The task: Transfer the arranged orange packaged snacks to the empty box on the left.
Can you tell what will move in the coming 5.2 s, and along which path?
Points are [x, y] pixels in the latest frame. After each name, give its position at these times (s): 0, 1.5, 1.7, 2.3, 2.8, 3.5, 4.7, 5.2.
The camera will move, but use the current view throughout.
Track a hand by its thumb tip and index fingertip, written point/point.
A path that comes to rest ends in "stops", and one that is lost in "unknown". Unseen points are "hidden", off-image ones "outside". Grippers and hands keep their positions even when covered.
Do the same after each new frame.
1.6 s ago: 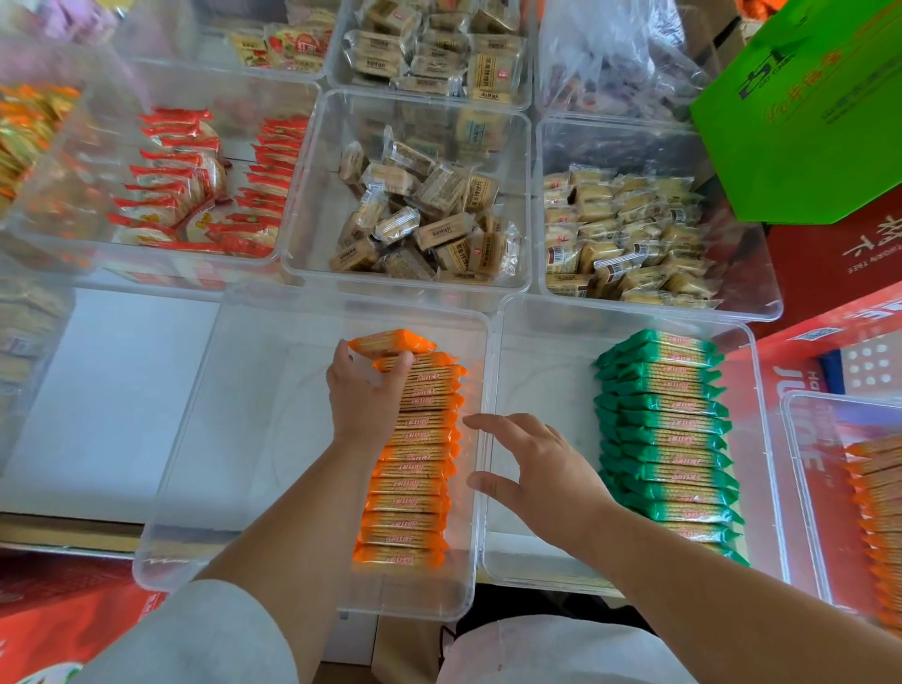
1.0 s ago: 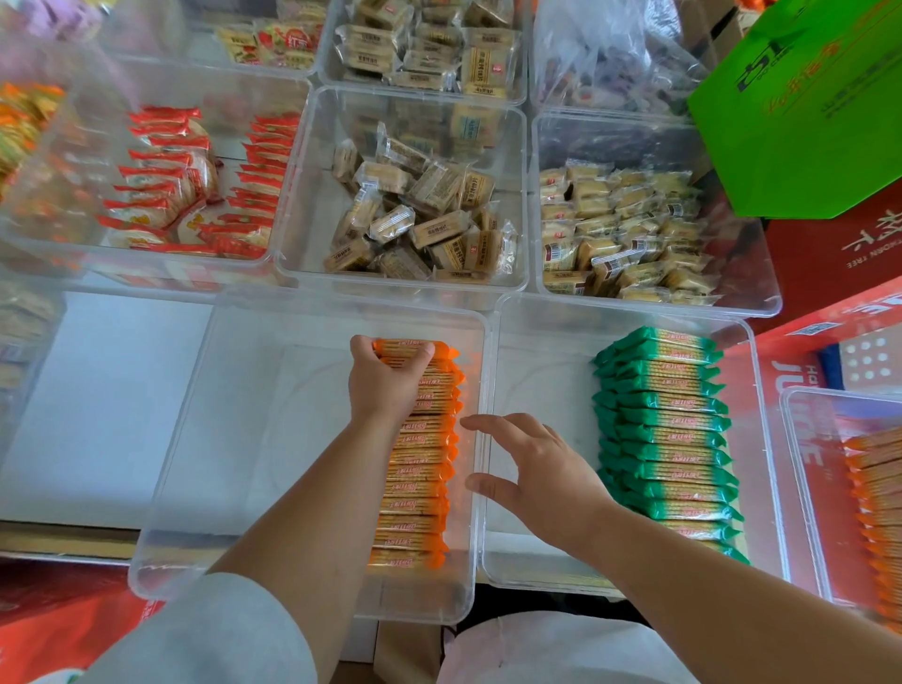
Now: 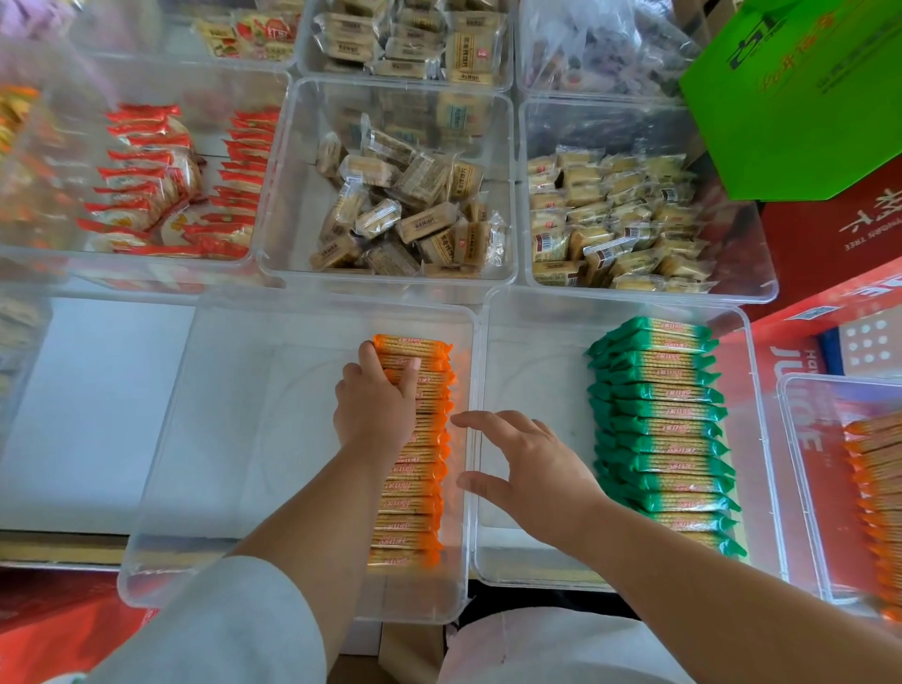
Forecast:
left hand: [409, 356]/[366, 341] [418, 346]/[375, 348] [394, 373]/[379, 369] [368, 427]/[367, 453] [386, 439]/[391, 452] [690, 474]/[652, 442] [829, 579]/[801, 545] outside
right hand: [457, 470]/[453, 408] [456, 470]/[451, 407] [454, 469]/[451, 407] [454, 469]/[453, 406] [457, 468]/[454, 405] [765, 506]/[755, 462] outside outside

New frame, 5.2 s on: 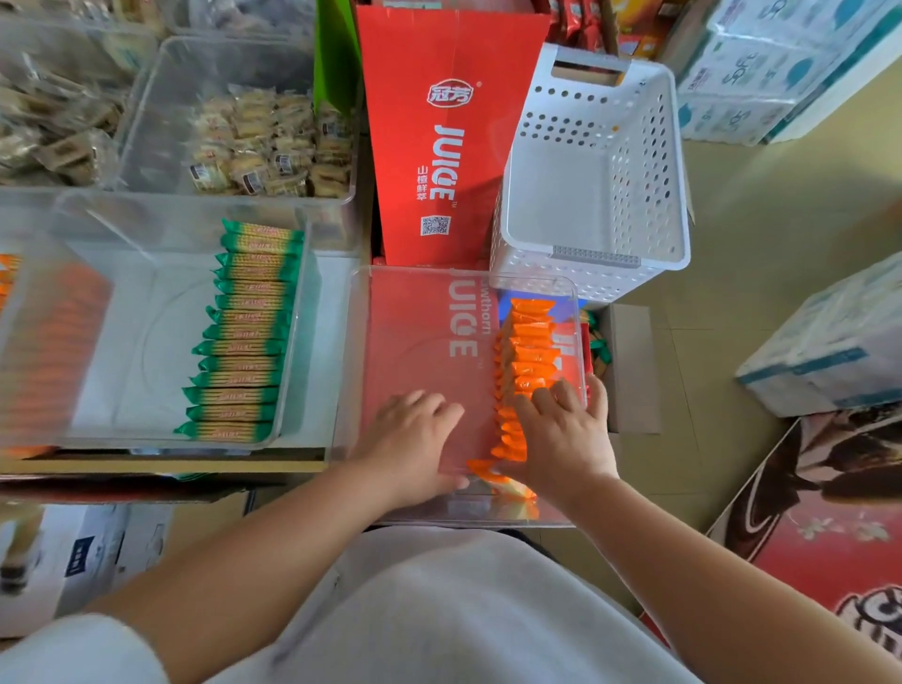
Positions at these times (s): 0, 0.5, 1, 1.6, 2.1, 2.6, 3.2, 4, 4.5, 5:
bunch of orange snack packets: [513, 454] [511, 455] [504, 454] [502, 459] [414, 400] [129, 342] outside outside [7, 406] [7, 409]
left hand: [469, 480]/[457, 412] [500, 481]/[518, 418] [481, 477]/[492, 420] [484, 489]/[507, 439] [418, 441]/[409, 366] [114, 374]/[49, 311] outside outside outside outside
right hand: [490, 474]/[522, 420] [526, 471]/[520, 419] [533, 459]/[528, 449] [531, 453]/[532, 438] [482, 400]/[490, 389] [269, 356]/[326, 309] outside outside stops

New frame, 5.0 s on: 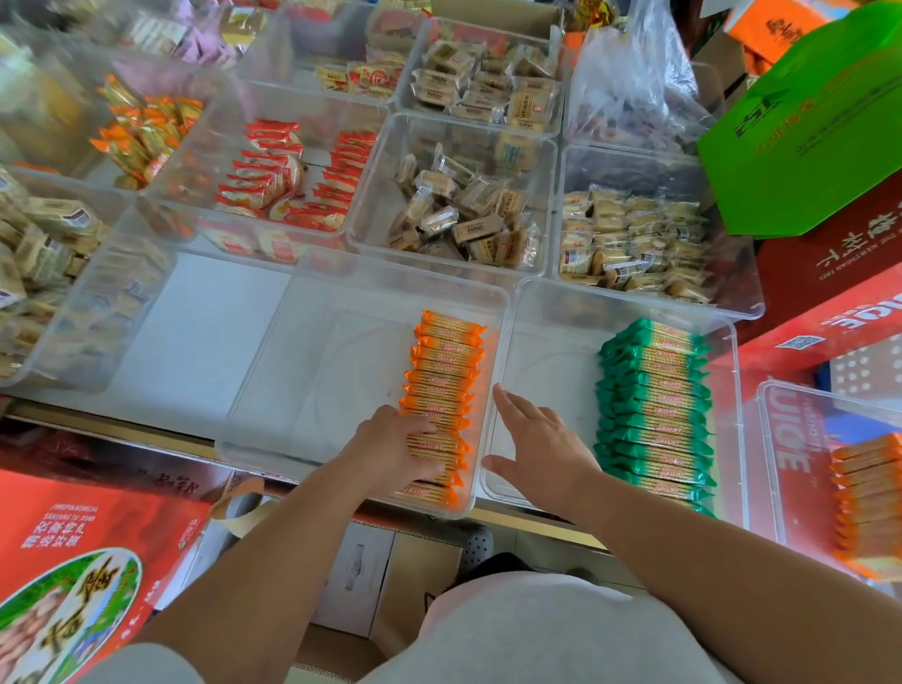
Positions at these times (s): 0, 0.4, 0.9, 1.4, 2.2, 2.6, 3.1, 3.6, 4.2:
bunch of orange snack packets: [871, 527] [871, 527] [871, 527] [871, 527] [894, 543] [837, 468] [791, 459] [649, 403] [445, 352]
small bunch of orange snack packets: [867, 460] [867, 460] [867, 460] [867, 460] [867, 460] [860, 467] [838, 479] [769, 441] [599, 427]
left hand: [445, 462]/[434, 422] [501, 428]/[491, 393] [845, 534]/[822, 478] [782, 546]/[778, 500] outside outside/[874, 432] [879, 541]/[820, 437] [691, 480]/[665, 386] [436, 392]/[424, 322]
right hand: [481, 452]/[496, 377] [553, 441]/[557, 386] outside [899, 571]/outside outside outside [893, 512]/[892, 461] [818, 469]/[846, 441] [595, 461]/[631, 403]

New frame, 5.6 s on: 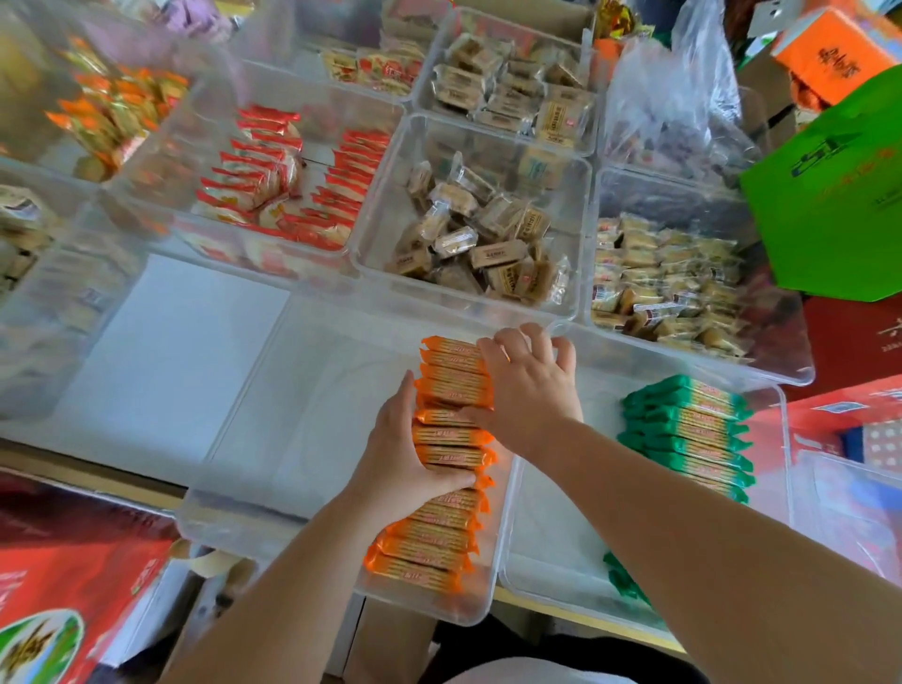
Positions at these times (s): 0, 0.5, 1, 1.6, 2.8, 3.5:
bunch of orange snack packets: [452, 444] [458, 463] stops
small bunch of orange snack packets: [455, 372] [474, 373] [478, 369] [478, 369] [479, 379] [479, 379]
left hand: [480, 472]/[411, 367] [464, 381]/[433, 362] [472, 373]/[444, 346] [465, 354]/[433, 339] [429, 441]/[407, 434] [468, 459]/[473, 421]
right hand: [454, 408]/[481, 344] [492, 390]/[491, 378] [504, 379]/[539, 344] [500, 393]/[545, 357] [501, 483]/[537, 422] [596, 505]/[607, 466]

